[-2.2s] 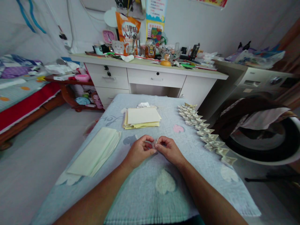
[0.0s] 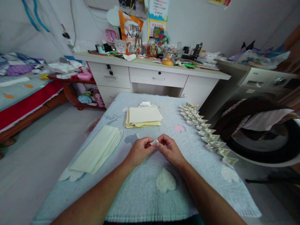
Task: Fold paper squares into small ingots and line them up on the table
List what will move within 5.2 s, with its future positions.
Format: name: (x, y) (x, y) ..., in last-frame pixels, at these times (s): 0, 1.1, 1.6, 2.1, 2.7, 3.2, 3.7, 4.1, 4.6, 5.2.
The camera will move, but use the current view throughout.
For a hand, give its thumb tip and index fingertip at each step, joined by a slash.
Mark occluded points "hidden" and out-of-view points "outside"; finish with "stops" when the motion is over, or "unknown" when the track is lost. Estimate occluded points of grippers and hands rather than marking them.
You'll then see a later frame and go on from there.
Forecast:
small folded cream paper ingot: (155, 143) (157, 148) (155, 148) stops
left hand: (157, 146)/(156, 146) (157, 148)/(155, 149) (156, 147)/(155, 147) (151, 148)/(154, 149) (153, 149)/(154, 149) (153, 149)/(153, 150) stops
right hand: (156, 144)/(158, 145) (158, 142)/(159, 147) (155, 145)/(157, 149) (157, 146)/(156, 147) (155, 151)/(154, 148) (153, 152)/(153, 149) (154, 151)/(155, 150) (156, 152)/(155, 150) (155, 150)/(154, 151) (157, 150)/(156, 150)

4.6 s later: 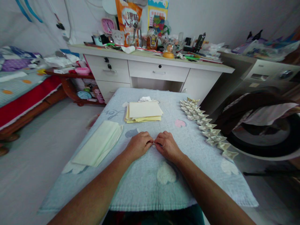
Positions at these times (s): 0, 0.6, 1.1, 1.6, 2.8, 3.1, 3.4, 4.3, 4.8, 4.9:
left hand: (152, 143)/(152, 145) (152, 142)/(152, 146) (152, 142)/(152, 145) (151, 142)/(150, 144) (152, 142)/(151, 144) (151, 142)/(150, 144) (153, 142)/(151, 144) (152, 141)/(151, 140) stops
right hand: (155, 145)/(154, 145) (158, 144)/(157, 145) (157, 142)/(157, 144) (154, 142)/(156, 143) (155, 142)/(155, 143) (155, 141)/(156, 143) (155, 140)/(157, 143) (156, 139)/(158, 141) (156, 142)/(156, 138) (156, 143)/(155, 138)

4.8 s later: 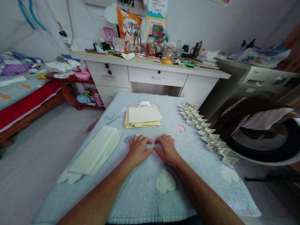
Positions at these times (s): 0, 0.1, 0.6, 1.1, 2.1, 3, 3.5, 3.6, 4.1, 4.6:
right hand: (155, 148)/(155, 144) (156, 148)/(154, 144) (153, 147)/(152, 147) (154, 146)/(153, 144) (155, 149)/(155, 145) (154, 146)/(156, 147) (155, 146)/(157, 150) (156, 145)/(158, 149) (155, 147)/(156, 148) (154, 147)/(157, 151)

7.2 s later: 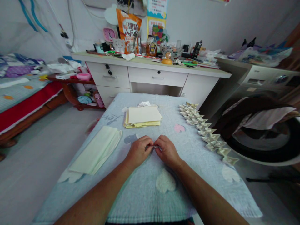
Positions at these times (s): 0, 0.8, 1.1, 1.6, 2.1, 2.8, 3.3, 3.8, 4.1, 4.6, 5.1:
small folded cream paper ingot: (154, 147) (153, 152) (153, 153) (153, 152) (153, 152) (153, 151) (153, 150) (153, 150) (153, 150) (153, 148) (153, 147)
left hand: (152, 147)/(153, 149) (151, 154)/(151, 156) (151, 154)/(151, 156) (151, 152)/(151, 155) (150, 153)/(151, 154) (151, 153)/(150, 155) (150, 150)/(148, 153) (150, 151)/(148, 150) (150, 152)/(149, 150) (153, 150)/(153, 148) (152, 149)/(153, 146)
right hand: (158, 148)/(154, 148) (154, 154)/(153, 155) (154, 155)/(153, 154) (154, 154)/(154, 154) (155, 153)/(155, 153) (156, 152)/(155, 154) (156, 150)/(155, 151) (155, 151)/(156, 146) (155, 151)/(155, 149) (156, 150)/(155, 149) (153, 148)/(155, 152)

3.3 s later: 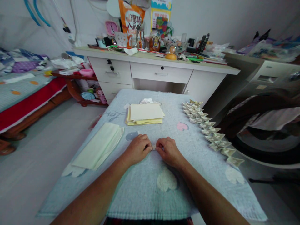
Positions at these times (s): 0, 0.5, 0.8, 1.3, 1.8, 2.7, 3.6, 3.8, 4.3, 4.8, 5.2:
small folded cream paper ingot: (154, 148) (154, 148) (155, 148) (154, 146) (155, 145) (156, 142) (157, 140) (157, 140) (157, 140) (157, 139) (156, 141)
left hand: (152, 147)/(150, 150) (152, 148)/(150, 147) (152, 150)/(151, 147) (154, 148)/(154, 145) (154, 147)/(154, 144) (156, 145)/(153, 147) (153, 142)/(153, 143) (153, 142)/(152, 143) (156, 145)/(154, 141) (154, 141)/(151, 145) (157, 143)/(155, 142)
right hand: (157, 148)/(157, 149) (157, 149)/(157, 144) (157, 149)/(157, 147) (158, 148)/(157, 147) (155, 146)/(156, 150) (157, 143)/(158, 147) (158, 141)/(156, 144) (157, 141)/(156, 144) (159, 140)/(157, 143) (158, 141)/(156, 145) (156, 142)/(156, 147)

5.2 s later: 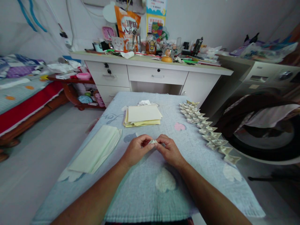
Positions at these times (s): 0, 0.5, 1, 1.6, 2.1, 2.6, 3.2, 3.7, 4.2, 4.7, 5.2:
left hand: (154, 144)/(153, 144) (153, 142)/(150, 144) (153, 142)/(151, 144) (153, 143)/(153, 144) (153, 143)/(153, 143) (154, 145)/(153, 146) (153, 143)/(153, 145) (153, 144)/(155, 143) (153, 146)/(155, 147) (149, 138)/(148, 140) (150, 137)/(148, 140)
right hand: (154, 143)/(154, 148) (155, 143)/(155, 147) (155, 143)/(154, 147) (154, 143)/(156, 146) (155, 143)/(156, 145) (154, 145)/(155, 147) (153, 145)/(155, 148) (155, 144)/(155, 140) (157, 144)/(156, 146) (162, 137)/(162, 140) (156, 144)/(158, 133)

